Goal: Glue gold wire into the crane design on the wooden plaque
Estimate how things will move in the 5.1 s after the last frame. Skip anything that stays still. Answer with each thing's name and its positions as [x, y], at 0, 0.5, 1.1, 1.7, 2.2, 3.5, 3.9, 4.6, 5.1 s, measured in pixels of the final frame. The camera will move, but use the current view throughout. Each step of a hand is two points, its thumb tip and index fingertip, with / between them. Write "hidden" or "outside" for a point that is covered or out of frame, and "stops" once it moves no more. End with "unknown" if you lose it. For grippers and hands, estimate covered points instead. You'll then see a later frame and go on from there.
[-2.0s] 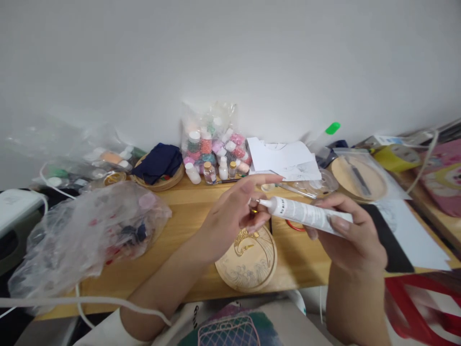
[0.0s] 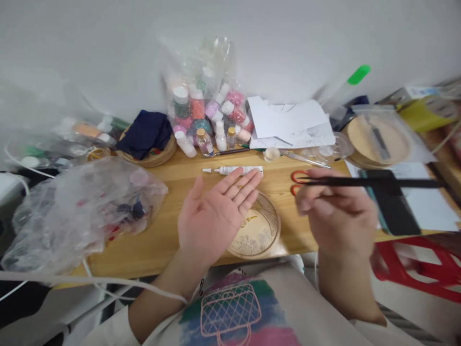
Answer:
black tweezers: [371, 183] [311, 239] [295, 234] [296, 239] [300, 243] [301, 201] [292, 187] [298, 209] [285, 227]
small gold wire piece: [240, 188] [249, 189] [252, 193] [254, 195] [256, 197] hidden hidden hidden hidden
left hand: [204, 174]/[241, 167] [202, 187]/[257, 167] [213, 211]/[274, 173] [221, 212]/[279, 172] [238, 223]/[282, 177] [244, 183]/[244, 187] [231, 196]/[232, 198] [229, 224]/[232, 222] [231, 232]/[227, 234]
right hand: [310, 198]/[310, 178] [271, 223]/[280, 201] [264, 219]/[266, 207] [269, 222]/[264, 205] [269, 227]/[265, 211] [290, 194]/[281, 186] [284, 180]/[275, 182] [286, 203]/[284, 205] [269, 223]/[269, 225]

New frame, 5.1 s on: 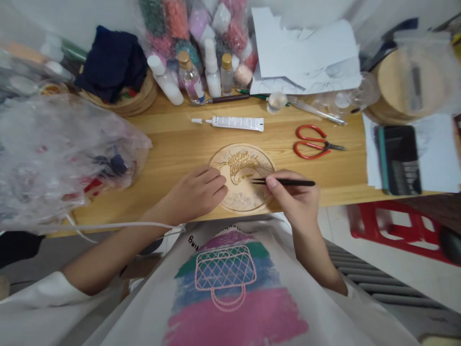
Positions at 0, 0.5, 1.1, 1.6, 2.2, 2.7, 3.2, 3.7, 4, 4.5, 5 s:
black tweezers: [283, 182] [271, 189] [249, 182] [255, 185] [250, 190] [249, 191] [260, 181] hidden hidden hidden hidden
left hand: [223, 188]/[220, 192] [223, 191]/[220, 193] [224, 190]/[223, 190] [221, 187]/[221, 188] [221, 189]/[221, 191] [221, 190]/[221, 191] [222, 173]/[226, 172] unknown
right hand: [265, 178]/[265, 180] [252, 189]/[251, 189] [233, 182]/[235, 193] [237, 187]/[237, 190] [235, 190]/[232, 191] [236, 191]/[233, 192] [245, 179]/[238, 180] unknown

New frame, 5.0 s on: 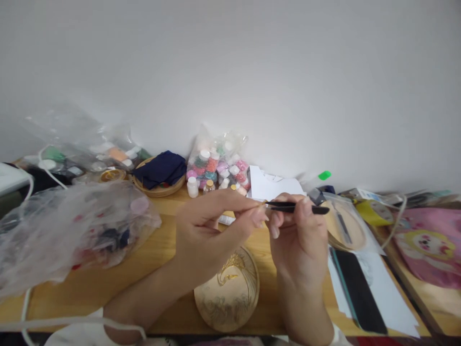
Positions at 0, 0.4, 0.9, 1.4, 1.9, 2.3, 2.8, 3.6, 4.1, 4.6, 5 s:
black tweezers: [296, 208] [300, 210] [301, 210] [275, 204] [262, 213] [252, 225] [260, 213] [268, 203] [286, 271] [296, 325] [303, 341]
small gold wire piece: [264, 204] [265, 204] [268, 208] [260, 214] [258, 223] [251, 231] [255, 221] hidden hidden hidden hidden
left hand: [264, 207]/[267, 219] [265, 208]/[272, 218] [270, 210]/[273, 223] [265, 202]/[274, 201] [263, 218]/[265, 221] [260, 225]/[252, 230] [260, 222]/[260, 225] [242, 202]/[243, 195] [213, 256]/[211, 250] [245, 337]/[248, 332] [248, 333]/[247, 337]
right hand: [303, 194]/[282, 204] [306, 198]/[283, 203] [305, 196]/[285, 210] [276, 191]/[278, 225] [261, 195]/[265, 222] [252, 200]/[256, 224] [250, 194]/[257, 216] [261, 193]/[261, 206] [273, 275]/[272, 269] [280, 327]/[278, 317] [288, 342]/[284, 330]

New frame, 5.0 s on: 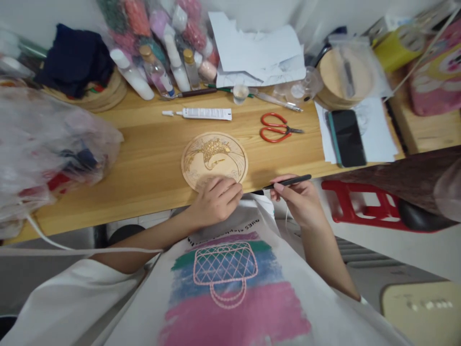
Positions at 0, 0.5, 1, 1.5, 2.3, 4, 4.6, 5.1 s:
black tweezers: [287, 182] [301, 139] hidden hidden hidden hidden [276, 149] [248, 173]
left hand: [241, 193]/[242, 196] [230, 140]/[235, 141] unknown
right hand: [273, 185]/[271, 182] [283, 144]/[282, 140] unknown

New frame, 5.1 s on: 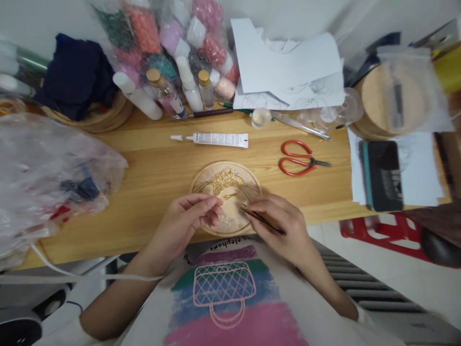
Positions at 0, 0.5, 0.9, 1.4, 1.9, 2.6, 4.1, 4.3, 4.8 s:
black tweezers: [263, 220] [265, 217] [274, 219] [264, 229] [268, 232] [275, 222] [276, 238] [277, 237] [285, 188]
small gold wire piece: hidden hidden [237, 197] [230, 198] [232, 199] [230, 205] [234, 205] [234, 206] [216, 197]
left hand: [222, 202]/[220, 206] [216, 192]/[217, 192] [215, 195]/[225, 192] [209, 199]/[231, 196] [210, 202]/[231, 198] [215, 206]/[234, 207] [218, 208]/[240, 208] [218, 206]/[240, 206] [203, 201]/[217, 200]
right hand: [250, 215]/[248, 213] [250, 213]/[247, 209] [250, 212]/[246, 205] [243, 221]/[232, 211] [247, 221]/[237, 212] [247, 216]/[242, 210] [255, 224]/[242, 219] [253, 226]/[239, 220] [265, 183]/[259, 177]

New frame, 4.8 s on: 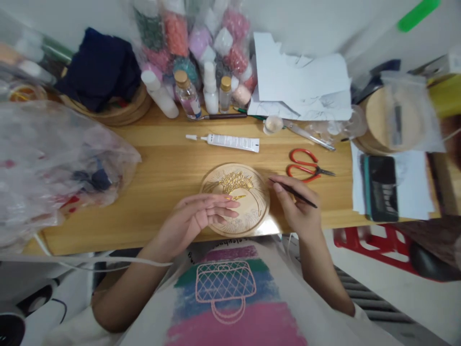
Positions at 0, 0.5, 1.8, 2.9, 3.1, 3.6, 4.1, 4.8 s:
black tweezers: [294, 193] [283, 204] [315, 233] [299, 204] [290, 202] [286, 196] [284, 197] [283, 198]
small gold wire piece: [229, 197] hidden [258, 206] hidden hidden hidden hidden hidden
left hand: [217, 200]/[230, 200] [208, 186]/[222, 186] [245, 235]/[266, 205] [233, 213]/[244, 197] [240, 215]/[247, 194] [248, 214]/[249, 189] [247, 214]/[250, 190] [249, 214]/[254, 190]
right hand: [274, 187]/[269, 181] [265, 195]/[263, 191] [271, 221]/[278, 212] [274, 198]/[274, 195] [269, 196]/[268, 195] [265, 195]/[265, 193] [264, 195]/[262, 193] [264, 196]/[260, 193]

